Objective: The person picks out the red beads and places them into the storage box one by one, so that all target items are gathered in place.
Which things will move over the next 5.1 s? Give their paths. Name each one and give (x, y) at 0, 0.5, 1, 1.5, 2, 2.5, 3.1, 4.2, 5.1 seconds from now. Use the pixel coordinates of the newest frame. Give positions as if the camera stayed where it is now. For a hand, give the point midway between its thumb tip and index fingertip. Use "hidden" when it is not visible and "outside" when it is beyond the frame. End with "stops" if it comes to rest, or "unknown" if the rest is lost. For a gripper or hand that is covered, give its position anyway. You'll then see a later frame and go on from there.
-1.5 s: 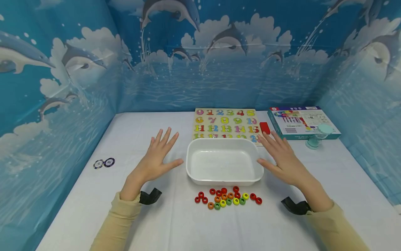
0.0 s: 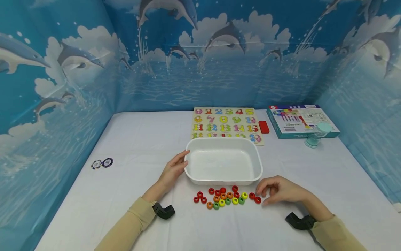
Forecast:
red bead: (258, 200) (258, 200) (261, 199) (246, 158) (199, 153) (197, 160) stops
right hand: (267, 197) (265, 200) (267, 198) (252, 158) (206, 153) (203, 160) (237, 157) (263, 194) (259, 198)

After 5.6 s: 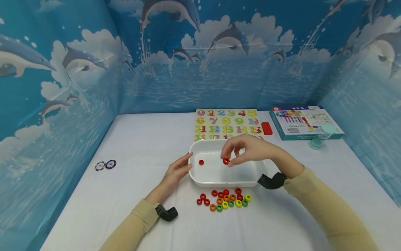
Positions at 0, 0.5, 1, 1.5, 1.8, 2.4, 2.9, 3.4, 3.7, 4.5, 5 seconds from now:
red bead: (226, 161) (205, 157) stops
red bead: (238, 191) (238, 191) (238, 191) (238, 191) (238, 191) (238, 191) (238, 191) (237, 191) (237, 191) (242, 191) (225, 155)
right hand: (232, 161) (210, 156) (210, 160) (230, 152) (246, 176) (249, 196) (247, 191) (245, 190) (244, 192) (247, 193) (232, 156)

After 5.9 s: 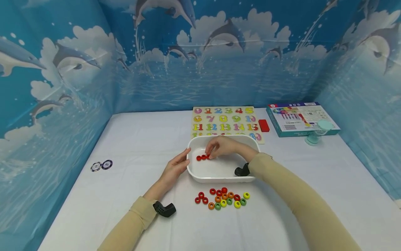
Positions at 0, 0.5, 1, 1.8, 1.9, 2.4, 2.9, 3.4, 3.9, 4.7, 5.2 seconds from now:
red bead: (237, 197) (237, 197) (237, 197) (237, 197) (236, 197) (236, 196) (236, 196) (220, 153) (211, 148) (213, 155) (213, 156)
right hand: (214, 155) (224, 146) (241, 191) (243, 195) (242, 196) (242, 196) (240, 196) (226, 152) (215, 145) (216, 153) (223, 150)

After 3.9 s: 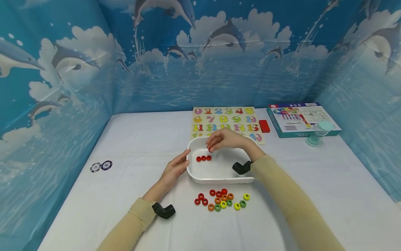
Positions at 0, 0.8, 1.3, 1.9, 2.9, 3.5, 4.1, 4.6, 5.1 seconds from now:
red bead: (211, 149) (213, 156) stops
red bead: (224, 192) (224, 192) (224, 192) (224, 192) (223, 193) (217, 143) (218, 151) (218, 156) (219, 157)
right hand: (215, 146) (216, 154) (223, 151) (230, 194) (228, 196) (222, 144) (223, 152) stops

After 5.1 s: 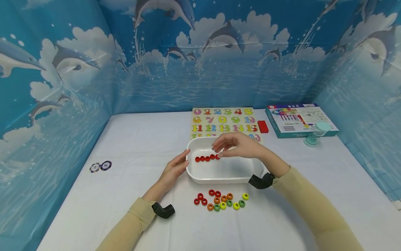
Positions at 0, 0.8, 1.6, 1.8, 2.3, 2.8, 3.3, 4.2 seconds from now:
red bead: (218, 194) (218, 194) (218, 193) (218, 194) (218, 196) (207, 151) (198, 155) (201, 165)
right hand: (222, 151) (222, 195) (223, 194) (223, 194) (222, 196) (213, 150) (204, 154) (204, 154)

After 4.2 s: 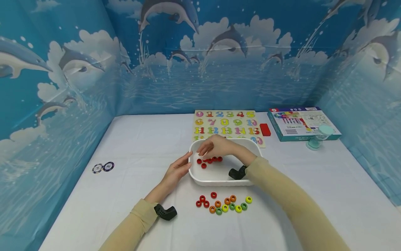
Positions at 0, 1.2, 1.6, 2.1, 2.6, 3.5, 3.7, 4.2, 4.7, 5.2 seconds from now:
red bead: (214, 195) (214, 196) (214, 197) (217, 189) (209, 157) (209, 166) stops
right hand: (207, 156) (219, 196) (219, 197) (222, 193) (215, 158) (212, 160) (214, 152) (217, 195) (211, 207) (211, 205)

